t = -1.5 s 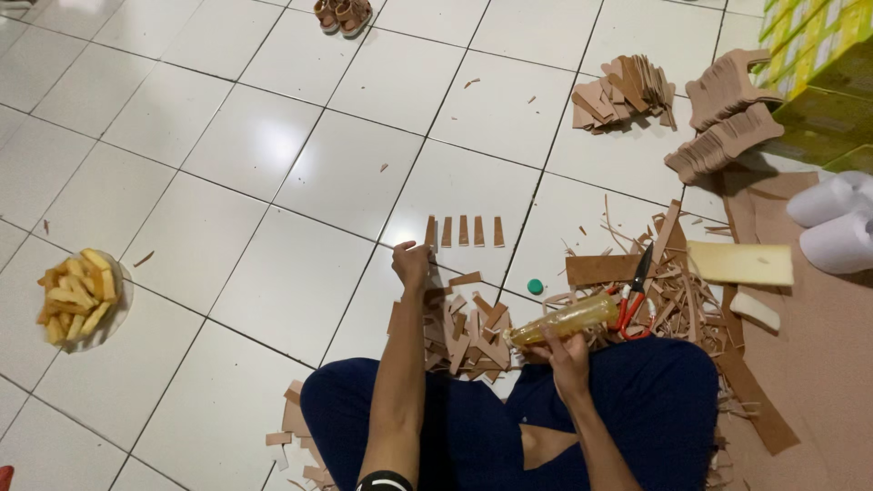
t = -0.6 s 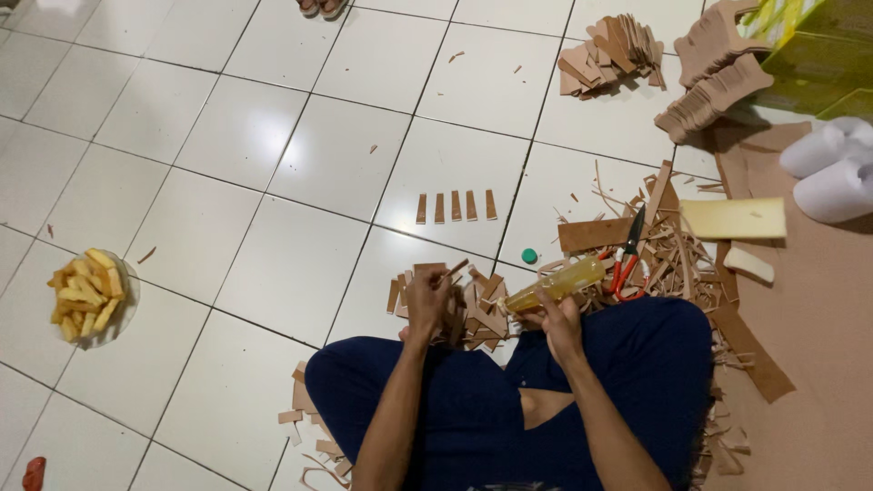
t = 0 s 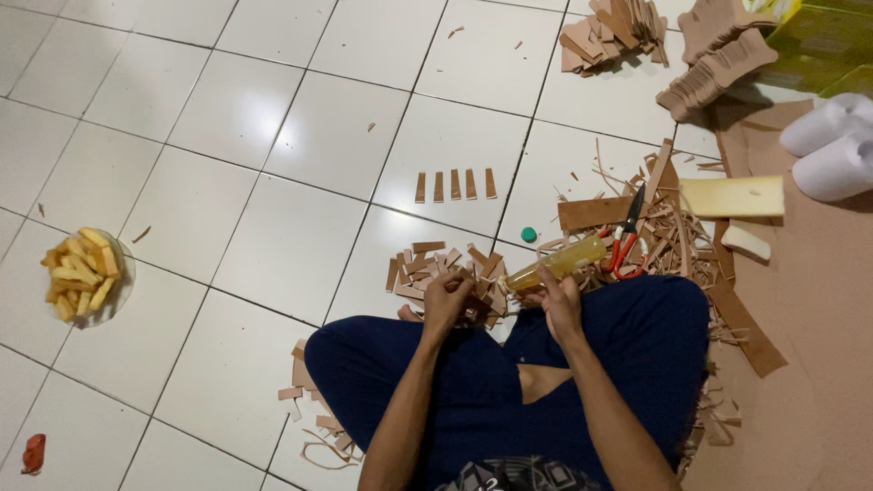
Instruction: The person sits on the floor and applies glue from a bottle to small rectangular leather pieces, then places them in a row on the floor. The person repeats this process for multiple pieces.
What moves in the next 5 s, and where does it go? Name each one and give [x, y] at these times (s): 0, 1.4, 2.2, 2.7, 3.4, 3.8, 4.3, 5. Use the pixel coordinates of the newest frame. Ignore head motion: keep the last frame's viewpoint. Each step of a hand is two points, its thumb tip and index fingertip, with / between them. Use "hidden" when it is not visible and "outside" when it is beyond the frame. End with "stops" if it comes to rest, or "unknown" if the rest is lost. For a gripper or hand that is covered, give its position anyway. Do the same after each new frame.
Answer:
yellow glue bottle: [557, 263] [570, 254] [572, 254] [567, 255] [570, 247] [566, 254] [591, 256] [578, 257]
small leather scrap: [460, 276] [453, 262] [243, 152] hidden hidden hidden hidden hidden
small brown leather strip: hidden hidden hidden [450, 262] [478, 247] [486, 249] [486, 242] [494, 244]
left hand: [470, 282]/[472, 282] [464, 273]/[463, 265] [229, 142]/[258, 154] [454, 257]/[466, 281] [475, 267]/[473, 253] [478, 272]/[470, 265] [486, 267]/[481, 258] [495, 275]/[492, 260]
right hand: [543, 267]/[538, 265] [561, 256]/[548, 258] [564, 247]/[551, 247] [560, 248]/[550, 252] [548, 253]/[547, 243] [574, 249]/[554, 252] [554, 255]/[557, 245] [532, 260]/[546, 247]

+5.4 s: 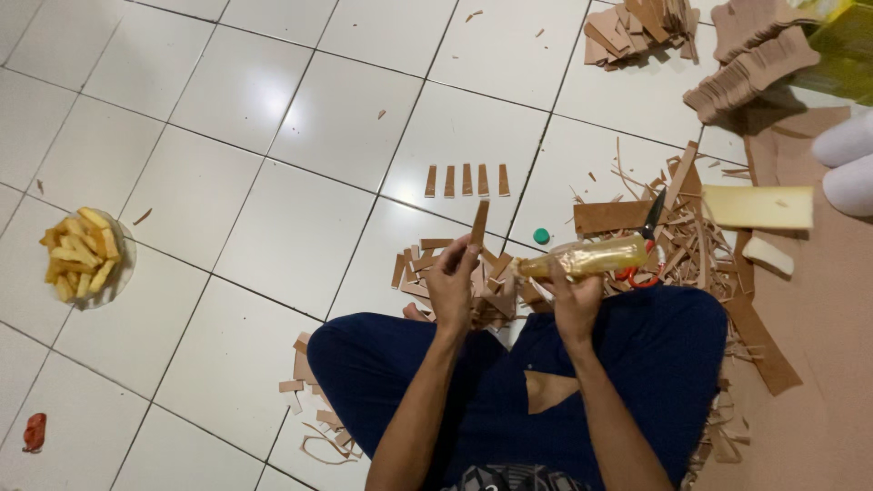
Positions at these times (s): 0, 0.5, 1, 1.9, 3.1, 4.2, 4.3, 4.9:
yellow glue bottle: [587, 258] [582, 267] [579, 264] [609, 258] [595, 265] [601, 262] [594, 257] [600, 262]
small brown leather strip: [479, 225] [412, 177] stops
small brown leather strip: hidden hidden [442, 243] [513, 274] [503, 263] [522, 248] [522, 246] [517, 175]
left hand: [475, 249]/[473, 236] [411, 188]/[393, 183] [438, 246]/[436, 230] [513, 281]/[515, 269] [492, 278]/[487, 273] [515, 279]/[512, 265] [509, 269]/[508, 257] [511, 189]/[503, 187]
right hand: [556, 263]/[569, 252] [566, 268]/[560, 266] [571, 264]/[563, 268] [564, 264]/[585, 254] [594, 264]/[577, 260] [559, 268]/[573, 262] [559, 263]/[566, 260] [579, 264]/[579, 258]

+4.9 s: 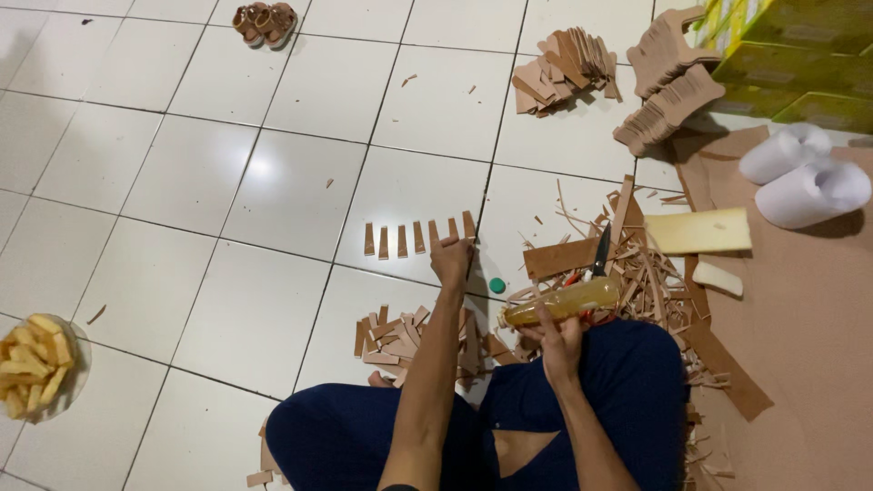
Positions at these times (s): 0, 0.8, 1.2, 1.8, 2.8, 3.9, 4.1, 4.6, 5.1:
yellow glue bottle: [563, 301] [565, 299] [561, 299] [560, 297] [560, 311] [552, 318] [551, 320] [560, 332] [548, 312]
small brown leather strip: hidden hidden hidden [448, 300] [465, 345] [452, 322] [463, 333] [468, 320] [466, 321]
left hand: [468, 238]/[460, 236] [440, 276]/[432, 266] [453, 253]/[443, 250] [461, 298]/[448, 291] [467, 350]/[470, 327] [443, 337]/[434, 327] [455, 349]/[446, 343] [468, 344]/[463, 327] [462, 340]/[459, 325]
right hand: [542, 307]/[543, 298] [550, 302]/[543, 299] [545, 301]/[538, 301] [549, 298]/[542, 298] [515, 328]/[542, 308] [560, 314]/[539, 311] [560, 321]/[538, 315] [509, 339]/[522, 323] [508, 326]/[526, 314]

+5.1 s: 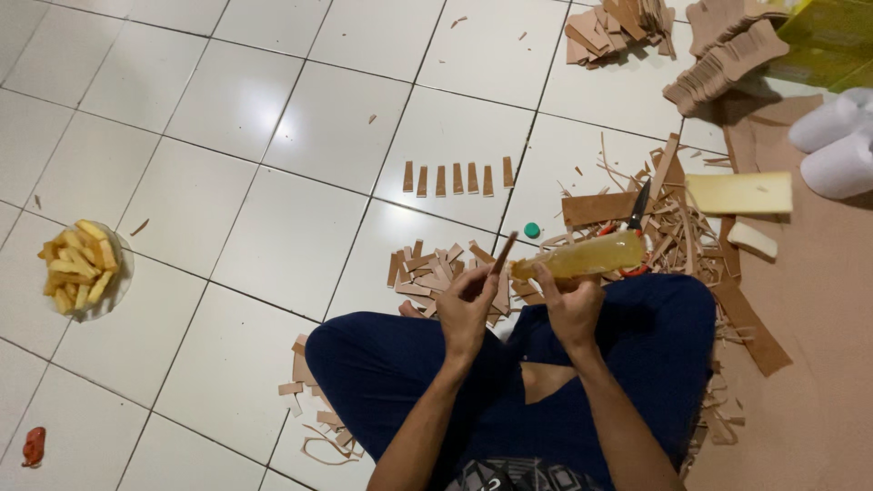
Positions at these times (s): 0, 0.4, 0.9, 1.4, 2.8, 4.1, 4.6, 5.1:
yellow glue bottle: [581, 256] [582, 259] [580, 262] [575, 260] [595, 245] [595, 261] [586, 257] [585, 260]
small brown leather strip: [503, 254] [396, 182] stops
small brown leather strip: hidden hidden hidden [479, 250] [509, 270] [510, 253] [513, 252] [375, 178]
left hand: [495, 275]/[492, 262] [395, 198]/[387, 193] [421, 210]/[415, 208] [476, 249]/[467, 247] [507, 278]/[505, 267] [500, 274]/[497, 264] [507, 281]/[503, 266] [377, 196]/[373, 192]
right hand: [540, 267]/[558, 258] [564, 267]/[562, 260] [559, 267]/[557, 263] [557, 263]/[551, 262] [558, 256]/[574, 243] [557, 265]/[576, 252] [546, 265]/[560, 259] [563, 266]/[569, 255]

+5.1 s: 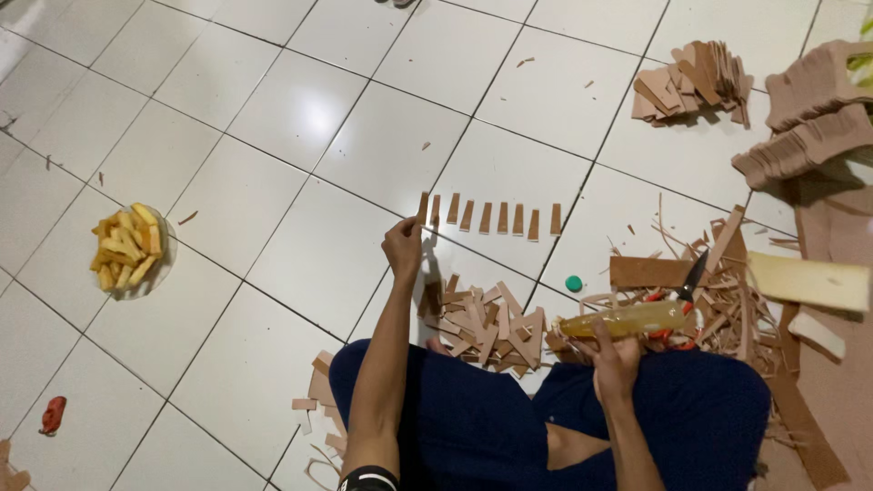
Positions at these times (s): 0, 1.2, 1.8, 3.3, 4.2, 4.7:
yellow glue bottle: [623, 321] [618, 315] [649, 325] [653, 334] [630, 319] [628, 318]
small brown leather strip: hidden [520, 295] [545, 332] [548, 309] [546, 301] [401, 205]
left hand: [418, 221]/[415, 216] [515, 289]/[512, 287] [531, 335]/[528, 318] [527, 324]/[522, 308] [525, 319]/[522, 305] [403, 214]/[389, 212]
right hand: [600, 323]/[607, 311] [609, 313]/[594, 325] [601, 326]/[621, 312] [618, 339]/[618, 327] [585, 320]/[601, 315] [604, 322]/[605, 311]

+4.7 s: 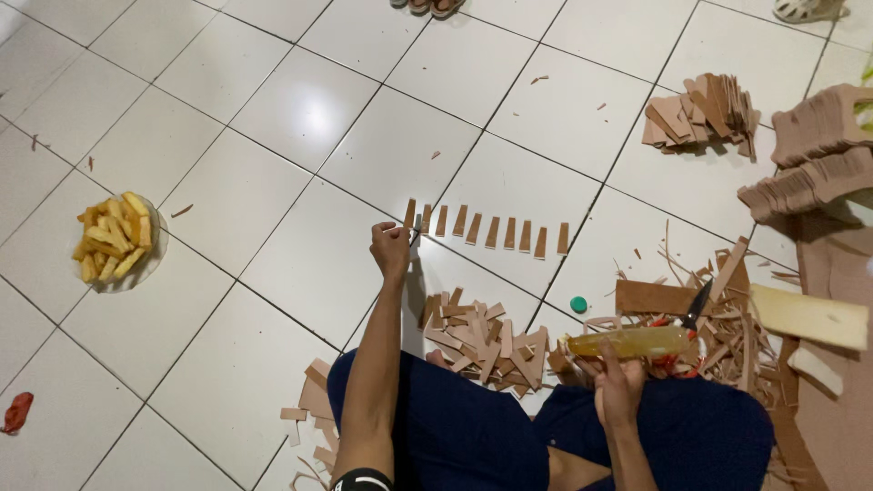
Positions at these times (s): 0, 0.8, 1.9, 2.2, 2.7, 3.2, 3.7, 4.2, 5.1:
yellow glue bottle: [629, 342] [586, 327] [666, 341] [650, 333] [637, 336] [637, 354] [656, 372] [639, 358] [602, 338]
small brown leather strip: hidden [488, 303] [535, 332] [541, 346] [504, 329] [532, 320] [546, 316] [554, 315] [543, 205]
left hand: [407, 222]/[393, 219] [494, 315]/[487, 306] [534, 348]/[532, 323] [540, 363]/[543, 331] [505, 342]/[501, 315] [517, 342]/[514, 338] [535, 339]/[531, 320] [544, 347]/[541, 329] [545, 208]/[527, 207]
right hand: [605, 345]/[606, 333] [581, 329]/[571, 328] [621, 344]/[632, 328] [600, 341]/[623, 323] [646, 326]/[627, 314] [624, 359]/[609, 334] [602, 360]/[610, 343] [587, 351]/[604, 335] [592, 342]/[583, 335]

